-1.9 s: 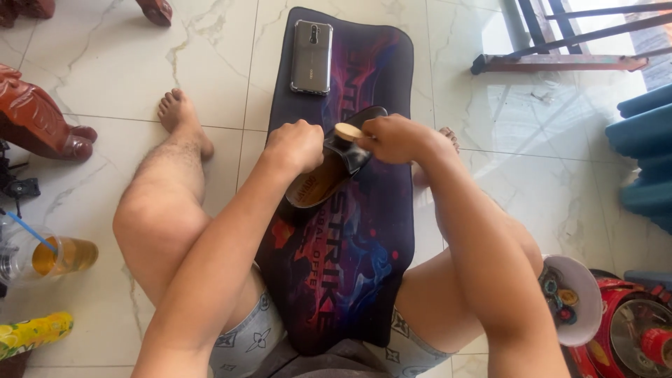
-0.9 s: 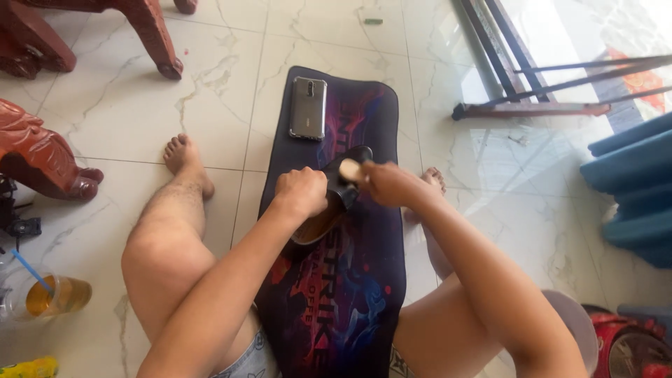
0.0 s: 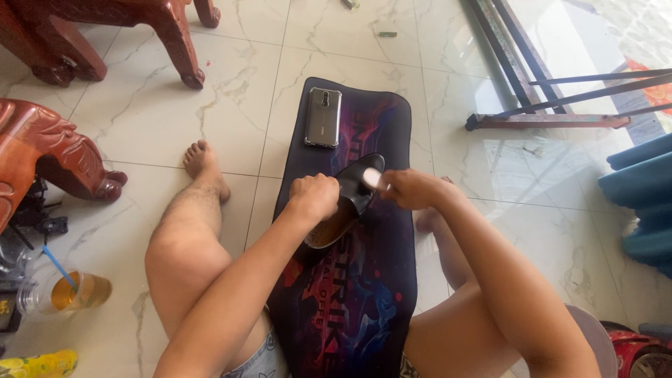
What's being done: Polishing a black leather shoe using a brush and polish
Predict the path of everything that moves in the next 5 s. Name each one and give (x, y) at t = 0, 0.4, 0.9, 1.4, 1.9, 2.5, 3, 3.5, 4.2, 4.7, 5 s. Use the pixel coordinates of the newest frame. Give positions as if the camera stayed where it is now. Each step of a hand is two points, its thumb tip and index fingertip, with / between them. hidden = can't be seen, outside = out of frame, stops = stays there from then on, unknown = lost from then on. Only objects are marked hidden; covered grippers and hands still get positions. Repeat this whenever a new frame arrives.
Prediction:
small wooden shoe brush: (376, 181) (370, 185) (372, 176) (377, 166) (365, 177) (381, 164) (369, 181) (379, 164) (371, 179) (367, 180) (365, 171)
right hand: (386, 190)/(394, 187) (384, 195)/(388, 195) (382, 186)/(389, 185) (386, 184)/(389, 178) (375, 186)/(382, 185) (390, 183)/(395, 176) (378, 187)/(385, 188) (389, 183)/(393, 177) (380, 186)/(390, 192) (377, 186)/(388, 192) (374, 182)/(367, 155)

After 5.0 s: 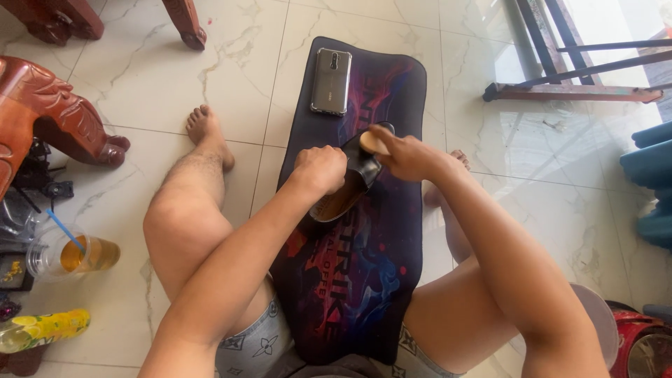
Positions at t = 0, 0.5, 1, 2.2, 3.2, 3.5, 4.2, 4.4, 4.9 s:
small wooden shoe brush: (375, 145) (375, 124) (382, 121) (373, 142) (351, 157) (349, 156) (341, 172) (335, 183) (324, 207)
left hand: (331, 173)/(327, 164) (331, 172)/(328, 167) (330, 170)/(328, 166) (332, 162)/(346, 156) (308, 163)/(316, 169) (309, 164)/(317, 168) (315, 171)/(319, 173) (321, 175)/(322, 177) (319, 180)/(328, 180)
right hand: (384, 157)/(378, 129) (380, 142)/(367, 114) (385, 141)/(376, 116) (372, 152)/(360, 131) (349, 172)/(349, 138) (349, 173)/(346, 137) (342, 187)/(338, 146) (337, 196)/(332, 153) (331, 214)/(322, 173)

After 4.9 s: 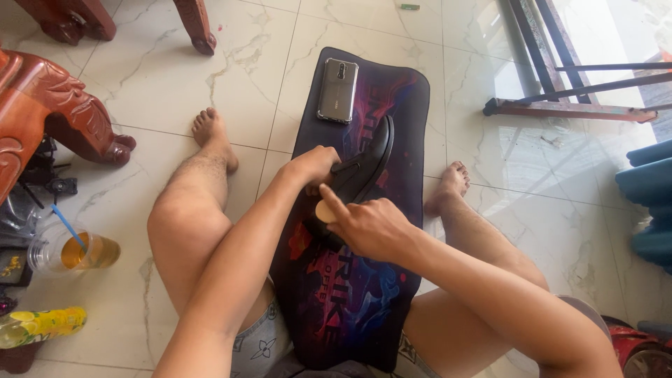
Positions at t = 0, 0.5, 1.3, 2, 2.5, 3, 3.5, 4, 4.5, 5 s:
small wooden shoe brush: (328, 212) (347, 173) (365, 150) (375, 148) (394, 128) (386, 134) (389, 125) (395, 120) (376, 157) (364, 163)
right hand: (335, 218)/(327, 178) (349, 192)/(346, 155) (365, 167)/(368, 139) (377, 154)/(377, 132) (390, 138)/(389, 119) (385, 138)/(384, 121) (389, 132)/(390, 114) (388, 133)/(392, 113) (380, 170)/(376, 145) (376, 167)/(359, 152)

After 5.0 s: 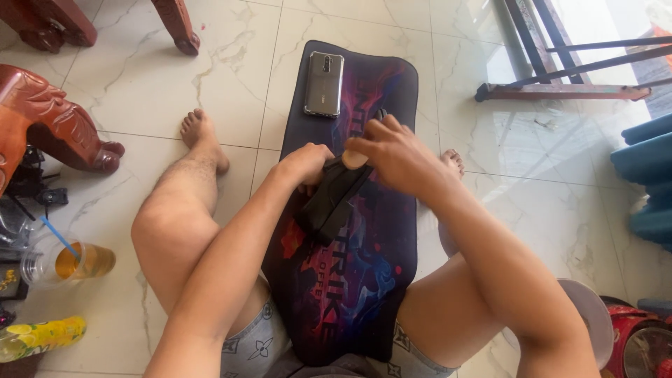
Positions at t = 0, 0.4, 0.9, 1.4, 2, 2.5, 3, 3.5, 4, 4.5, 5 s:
small wooden shoe brush: (356, 158) (345, 171) (317, 210) (325, 191) (343, 182) (343, 169) (322, 206) (358, 152) (371, 146) (383, 141) (383, 134)
right hand: (367, 161)/(350, 146) (358, 173)/(339, 159) (335, 200)/(317, 194) (340, 191)/(321, 180) (356, 189)/(333, 169) (360, 180)/(353, 162) (343, 211)/(316, 182) (366, 177)/(346, 140) (384, 169)/(364, 131) (392, 152)/(366, 125) (394, 139)/(370, 114)

